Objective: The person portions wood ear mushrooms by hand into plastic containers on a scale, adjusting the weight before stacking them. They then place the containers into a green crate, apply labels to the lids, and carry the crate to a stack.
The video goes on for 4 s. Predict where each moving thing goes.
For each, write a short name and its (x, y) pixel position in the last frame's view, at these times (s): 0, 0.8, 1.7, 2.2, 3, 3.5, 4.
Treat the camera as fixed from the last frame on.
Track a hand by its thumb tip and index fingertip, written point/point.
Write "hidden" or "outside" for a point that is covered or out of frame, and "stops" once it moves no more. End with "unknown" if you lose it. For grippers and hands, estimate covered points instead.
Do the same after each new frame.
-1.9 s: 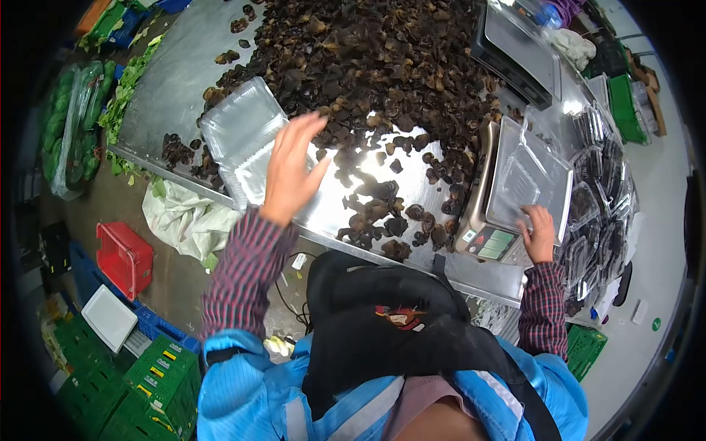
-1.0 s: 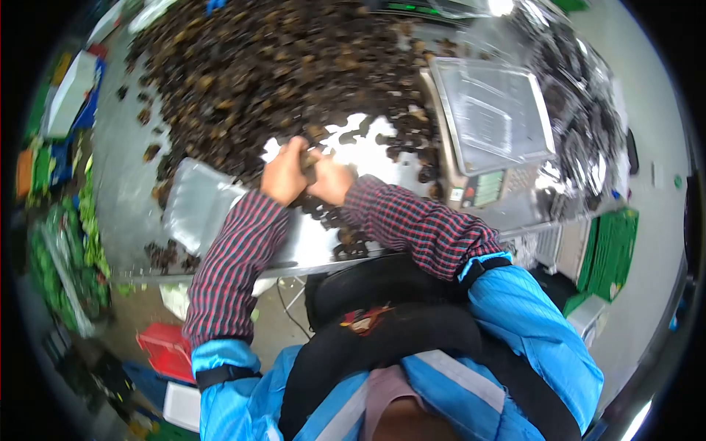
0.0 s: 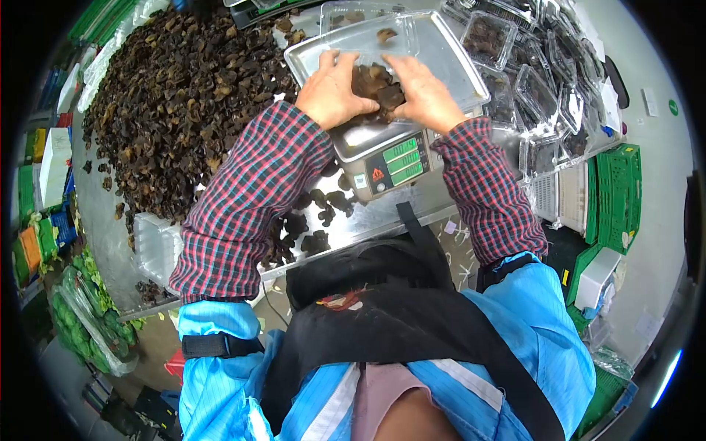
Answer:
left hand: (373, 104)/(352, 55) (260, 233)/(251, 208) (337, 86)/(336, 50) (229, 139)/(227, 126) (313, 88)/(314, 68) (301, 89)/(292, 86) (299, 114)/(334, 125)
right hand: (392, 110)/(387, 59) (275, 230)/(257, 208) (402, 73)/(404, 57) (282, 217)/(267, 199) (385, 45)/(384, 32) (373, 125)/(371, 101) (311, 165)/(308, 144)

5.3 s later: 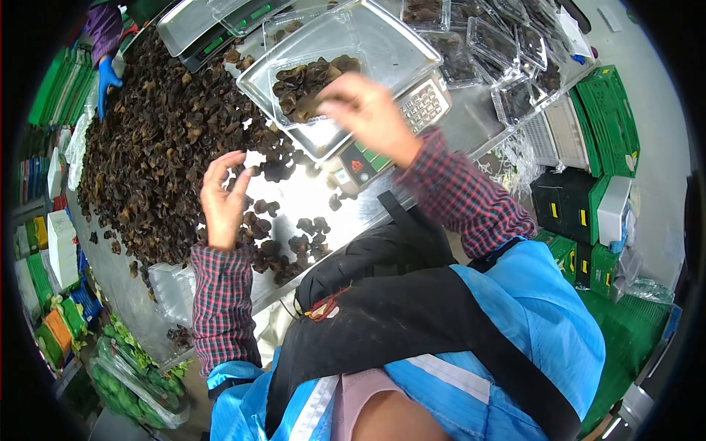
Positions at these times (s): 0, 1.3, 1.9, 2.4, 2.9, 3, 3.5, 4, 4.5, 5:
clear plastic clamshell container: (314, 79) (319, 87) (329, 92) outside hidden hidden hidden hidden hidden hidden
clear plastic clamshell container: hidden hidden hidden hidden hidden hidden (180, 303) (188, 305) (259, 89) (336, 62)
handful of wood ear mushrooms: (309, 86) (309, 86) (338, 82) outside hidden hidden hidden hidden hidden hidden
left hand: (249, 171)/(243, 158) (285, 106)/(286, 102) (299, 119)/(288, 93) (357, 59)/(351, 51) (307, 83)/(304, 84) (287, 111)/(283, 108) (238, 312)/(218, 333) (226, 312)/(203, 330) (189, 274)/(166, 265) (211, 157)/(188, 114)
right hand: (321, 115)/(320, 102) (376, 33)/(350, 15) (395, 100)/(390, 71) outside outside outside (220, 292)/(210, 295) (217, 303)/(214, 299) (261, 106)/(253, 103) (246, 181)/(222, 145)

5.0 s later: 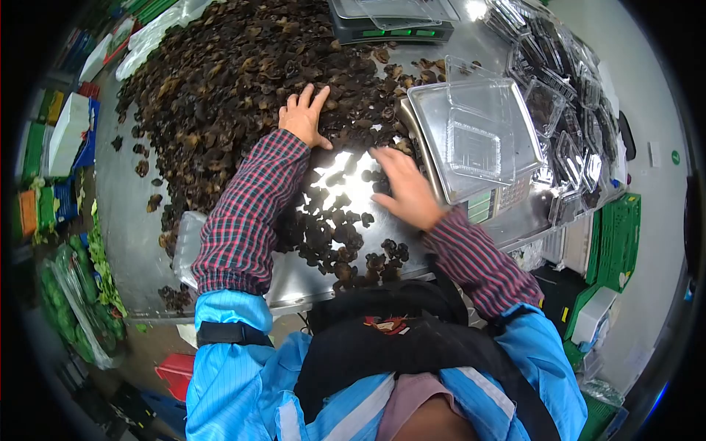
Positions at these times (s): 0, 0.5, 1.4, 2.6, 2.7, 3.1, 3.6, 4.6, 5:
handful of wood ear mushrooms: (344, 127) (344, 162) (499, 149) (497, 151) (496, 151) (488, 151) stops
left hand: (326, 146)/(326, 88) (339, 175)/(337, 148) (487, 173)/(494, 134) (490, 159)/(505, 137) (486, 163)/(504, 131) (438, 156)/(440, 131) (372, 190)/(369, 170) (433, 186)/(428, 171) (357, 212)/(358, 184)
right hand: (378, 197)/(377, 151) (342, 180)/(345, 148) (496, 169)/(503, 132) (504, 161)/(506, 141) (508, 158)/(508, 139) (474, 210)/(473, 195) (372, 233)/(366, 222) (502, 143)/(502, 133) (465, 236)/(464, 222)

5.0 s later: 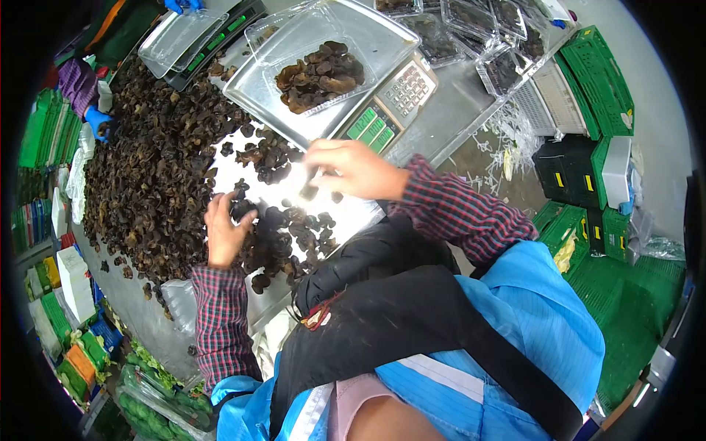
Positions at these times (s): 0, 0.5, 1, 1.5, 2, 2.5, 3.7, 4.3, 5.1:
left hand: (246, 215)/(232, 194) (269, 159)/(260, 144) (280, 128)/(273, 118) (268, 135)/(262, 124) (252, 164)/(249, 154) (247, 171)/(239, 157) (305, 75)/(312, 78) (312, 79)/(317, 82) (298, 84)/(304, 86)
right hand: (318, 182)/(307, 170) (424, 56)/(420, 46) (348, 42)/(345, 35) (317, 46)/(318, 40) (318, 69)/(313, 60) (352, 62)/(343, 48) (336, 63)/(329, 57) stops

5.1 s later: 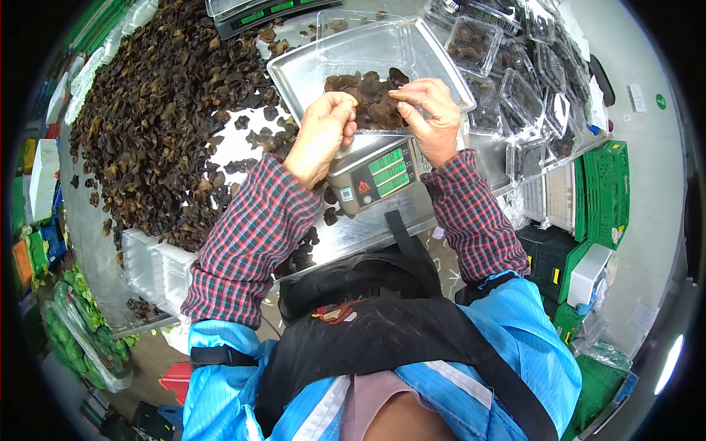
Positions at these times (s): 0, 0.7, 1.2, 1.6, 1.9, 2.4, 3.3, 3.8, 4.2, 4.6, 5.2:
clear plastic clamshell container: (367, 87) (367, 87) (367, 87) (367, 87) (367, 87) (375, 100) (374, 96) (374, 96) (374, 96) (394, 90) (493, 170)
handful of wood ear mushrooms: (370, 99) (370, 99) (370, 99) (370, 99) (370, 99) (370, 99) (370, 99) (370, 99) (370, 99) (403, 91) (496, 168)
left hand: (354, 103)/(358, 108) (230, 320)/(230, 319) (218, 287)/(221, 292) (241, 242)/(235, 249) (253, 204)/(251, 202) (311, 108)/(315, 113) (246, 153)/(247, 143) (262, 151)/(265, 141) (291, 111)/(291, 104) (349, 99)/(330, 90) (460, 172)/(458, 155)
right hand: (397, 105)/(394, 97) (260, 186)/(254, 180) (248, 209)/(238, 202) (502, 85)/(509, 65) (491, 71)/(493, 54) (439, 96)/(418, 75) (488, 141)/(486, 126) (486, 175)/(483, 160) (497, 127)/(491, 114) (420, 97)/(432, 77) (514, 173)/(515, 162)

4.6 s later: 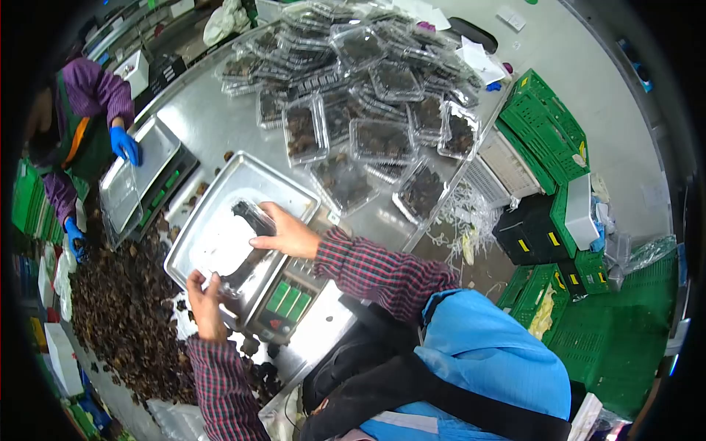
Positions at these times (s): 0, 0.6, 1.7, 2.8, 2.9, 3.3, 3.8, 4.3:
clear plastic clamshell container: (243, 243) (377, 238) (249, 240) (251, 236) (249, 243) (303, 231) (437, 175) (436, 113)
clear plastic clamshell container: (419, 193) (419, 193) (419, 193) (425, 188) (423, 188) (422, 184) (461, 156) (476, 119)
handful of wood ear mushrooms: (247, 240) (377, 235) (248, 238) (249, 235) (246, 242) (305, 234) (438, 178) (437, 115)
left hand: (213, 275)/(204, 270) (294, 301)/(291, 283) (281, 348)/(277, 337) (248, 243)/(226, 207) (244, 246)/(219, 215) (286, 224)/(268, 215) (425, 164)/(421, 166) (433, 102)/(424, 105)
right hand: (256, 241)/(263, 210) (401, 225)/(402, 210) (321, 247)/(320, 224) (415, 202)/(439, 188) (409, 203)/(436, 183) (424, 196)/(433, 174) (467, 172)/(462, 161) (477, 111)/(474, 113)

